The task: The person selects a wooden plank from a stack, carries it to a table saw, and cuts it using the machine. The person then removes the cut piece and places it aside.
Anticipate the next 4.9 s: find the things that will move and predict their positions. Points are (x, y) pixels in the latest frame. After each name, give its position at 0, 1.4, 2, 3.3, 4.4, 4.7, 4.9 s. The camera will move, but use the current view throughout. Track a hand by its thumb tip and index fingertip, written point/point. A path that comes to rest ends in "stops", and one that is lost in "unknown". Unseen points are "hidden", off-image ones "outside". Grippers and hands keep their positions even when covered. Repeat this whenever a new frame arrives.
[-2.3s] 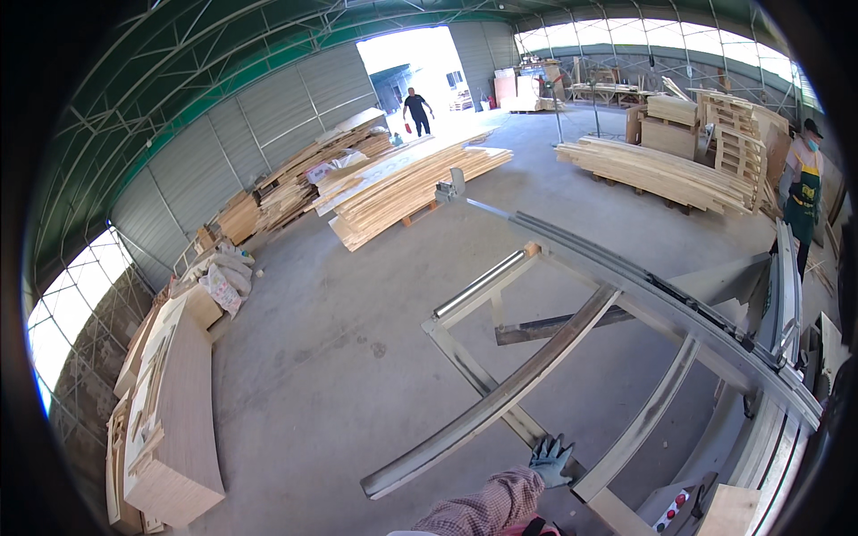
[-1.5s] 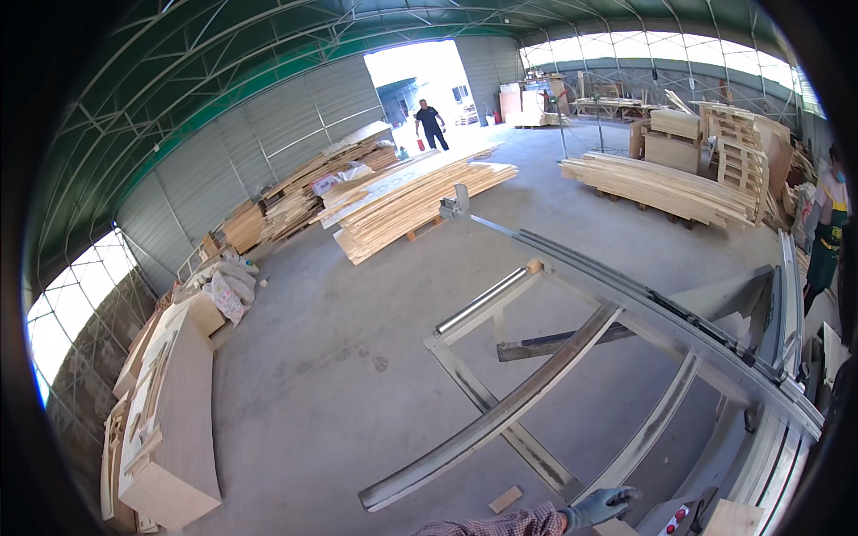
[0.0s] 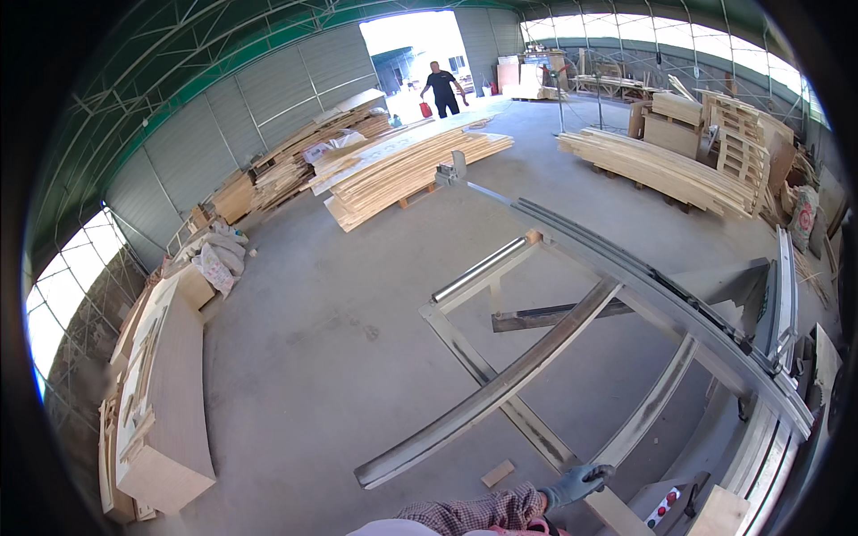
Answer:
rectangular plywood board: (719, 516) (719, 516) outside (775, 479) hidden hidden hidden
left hand: (603, 477)/(611, 468) (556, 483)/(563, 470) (599, 486)/(606, 484) (550, 462)/(555, 460) (560, 450)/(564, 447) (560, 455)/(563, 451) (564, 459)/(567, 455)

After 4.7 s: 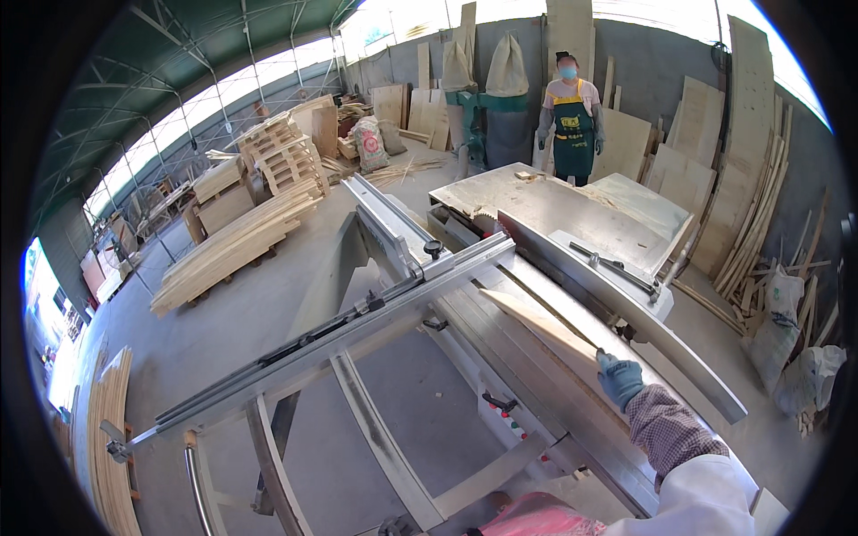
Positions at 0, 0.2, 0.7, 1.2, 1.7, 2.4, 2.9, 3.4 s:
rectangular plywood board: (576, 343) (579, 354) (579, 363) (579, 364) (579, 351) (541, 312) hidden hidden
left hand: (394, 526)/(394, 519) (399, 526)/(399, 518) (395, 532)/(396, 525) outside/(395, 530) outside/(394, 532) (408, 529)/(396, 521) outside outside
right hand: (602, 374)/(604, 355) (586, 389)/(586, 365) (560, 408)/(568, 380) (560, 404)/(567, 379) (564, 381)/(573, 357) (563, 364)/(573, 346) (442, 457)/(429, 437) (431, 472)/(414, 454)

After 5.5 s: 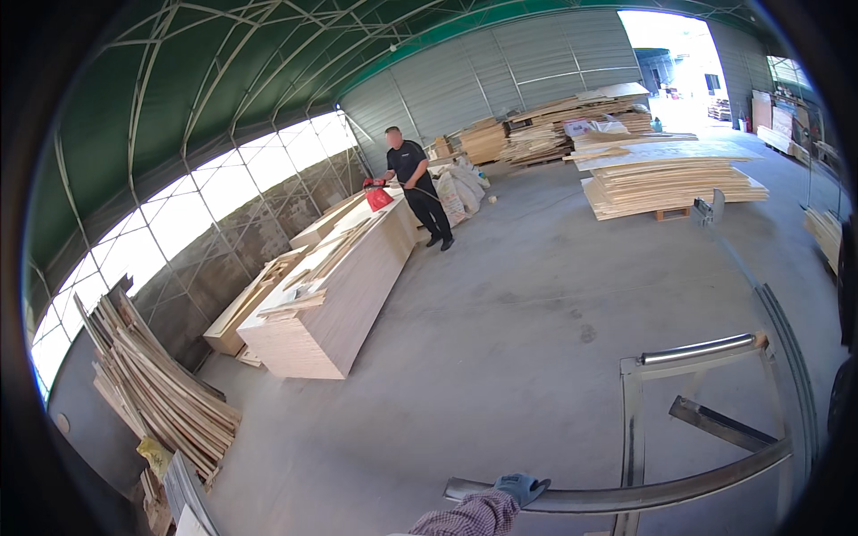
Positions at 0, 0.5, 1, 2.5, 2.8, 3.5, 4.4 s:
left hand: (549, 484)/(531, 490) (553, 481)/(536, 489) (553, 482)/(537, 489) (573, 484)/(556, 489) (517, 461)/(507, 458) outside/(626, 529) outside

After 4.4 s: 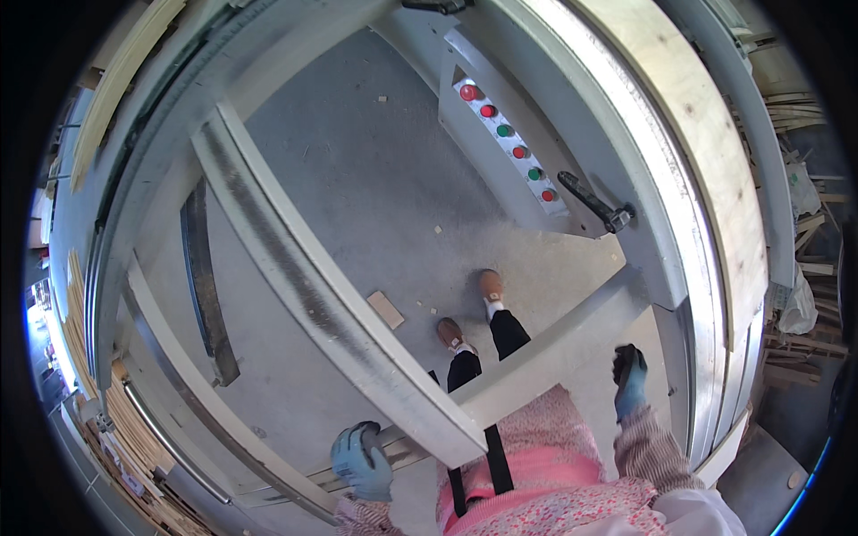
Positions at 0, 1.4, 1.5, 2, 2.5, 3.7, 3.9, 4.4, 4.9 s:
left hand: (378, 445)/(370, 428) (375, 427)/(367, 417) (378, 416)/(369, 410) (368, 393)/(366, 397) (375, 433)/(369, 431) (366, 436)/(369, 434) (363, 435)/(369, 434) (365, 432)/(368, 426) (334, 397)/(326, 383)
right hand: (628, 346)/(619, 352) (575, 297)/(569, 302) (577, 301)/(573, 299) (579, 281)/(572, 257) (519, 223)/(520, 227) (513, 148)/(511, 152) (515, 142)/(515, 146) (472, 175)/(472, 187) (671, 321)/(685, 305)

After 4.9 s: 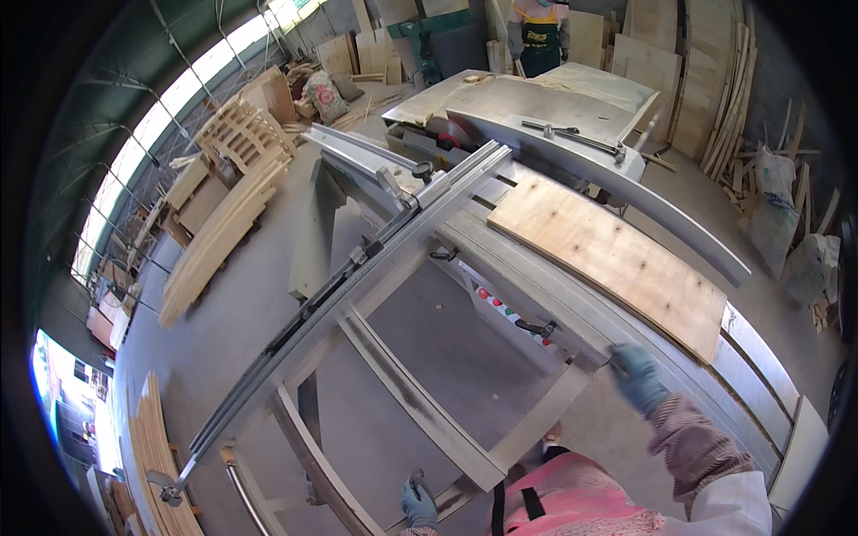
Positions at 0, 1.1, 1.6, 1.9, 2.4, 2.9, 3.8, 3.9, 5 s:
rectangular plywood board: (610, 261) (618, 234) (617, 234) stops
left hand: (418, 486)/(413, 478) (571, 338)/(561, 315) (587, 287)/(569, 266) (587, 279)/(567, 257) (593, 266)/(567, 246) (595, 260)/(577, 230) (618, 222)/(602, 184) stops
right hand: (612, 366)/(614, 351) (670, 322)/(676, 293) (668, 319)/(674, 289) (668, 320)/(674, 291) (677, 323)/(681, 295) (723, 245)/(722, 235) (652, 189)/(653, 196) (652, 187)/(653, 193) (704, 227)/(701, 214)

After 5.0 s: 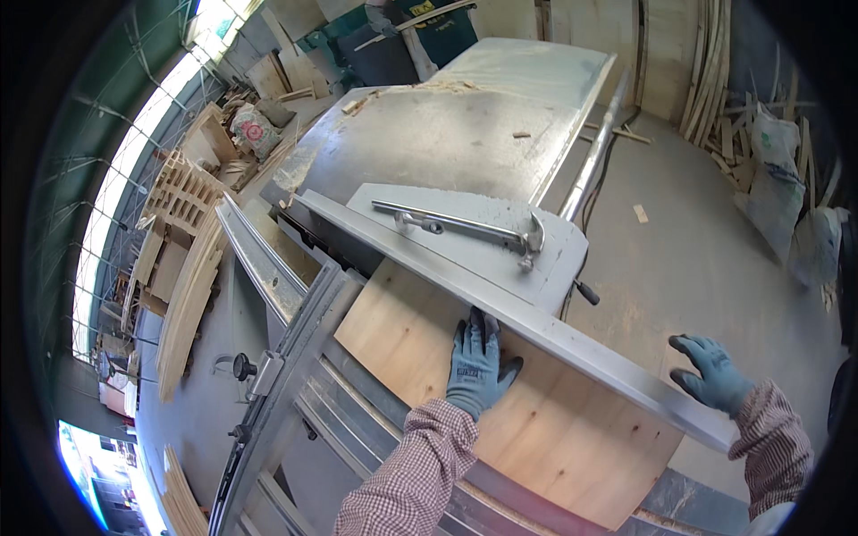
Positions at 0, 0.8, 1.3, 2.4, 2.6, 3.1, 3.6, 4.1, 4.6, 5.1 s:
long gray metal rip fence: (516, 311) (518, 316) (504, 308) (501, 301) (509, 309) (513, 310) (517, 311) (514, 303) stops
steel claw hammer: (466, 225) (466, 225) (466, 225) (466, 225) (466, 225) (466, 225) (466, 225) (466, 225) (469, 217) (706, 213)
left hand: (514, 361)/(485, 313) (492, 302)/(435, 294) (504, 294)/(442, 288) (510, 298)/(447, 287) (499, 294)/(440, 284) (500, 292)/(442, 285) (502, 285)/(443, 278) (495, 242)/(465, 202) (457, 247)/(440, 203) (460, 249)/(445, 205)
right hand: (670, 383)/(674, 344) (695, 437)/(708, 412) (717, 418)/(720, 400) (711, 417)/(709, 403) (726, 416)/(724, 399) (726, 417)/(725, 399) (721, 406)/(720, 390) (617, 313)/(620, 291) (483, 230)/(480, 216) (710, 185)/(704, 176)

